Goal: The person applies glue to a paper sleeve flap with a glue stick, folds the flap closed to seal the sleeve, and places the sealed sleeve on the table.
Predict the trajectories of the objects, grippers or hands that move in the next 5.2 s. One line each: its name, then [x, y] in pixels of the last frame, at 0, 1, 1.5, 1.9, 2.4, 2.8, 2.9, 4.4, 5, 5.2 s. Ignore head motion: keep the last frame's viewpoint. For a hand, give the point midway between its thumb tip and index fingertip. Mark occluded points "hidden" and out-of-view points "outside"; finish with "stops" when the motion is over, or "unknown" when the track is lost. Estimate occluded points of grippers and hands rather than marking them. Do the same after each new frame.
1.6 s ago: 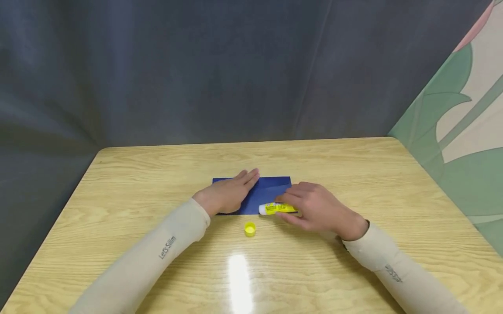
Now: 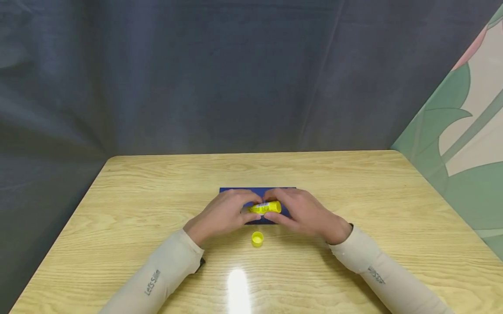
right hand: [270, 208] [279, 208] [278, 205] [275, 204] [274, 204] [275, 205] [275, 206] [283, 204] [280, 203] [276, 202]

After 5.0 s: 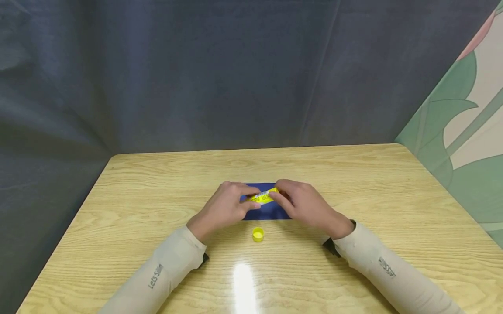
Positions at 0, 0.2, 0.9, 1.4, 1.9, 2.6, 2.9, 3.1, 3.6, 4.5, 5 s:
yellow glue stick: [263, 196] [262, 197] [261, 197] [264, 200] [264, 199] [264, 198] [263, 197] [263, 196] [269, 195] [275, 190] [272, 195]
left hand: [268, 201] [267, 202] [265, 202] [269, 204] [270, 203] [268, 203] [267, 201] [268, 199] [272, 196] [266, 236] [266, 240]

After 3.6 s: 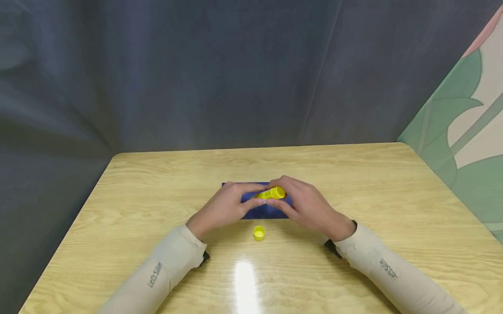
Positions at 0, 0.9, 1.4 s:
left hand: [273, 195] [267, 235] [266, 239]

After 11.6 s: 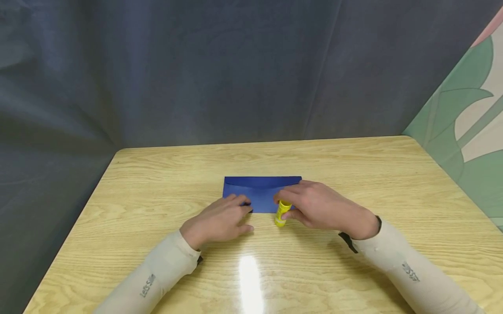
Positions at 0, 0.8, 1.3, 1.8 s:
yellow glue stick: [283, 212] [283, 210] [283, 209] [289, 199]
yellow glue stick cap: [280, 222] [279, 222] [280, 222] [284, 207]
right hand: [285, 213] [283, 211] [284, 211] [291, 202]

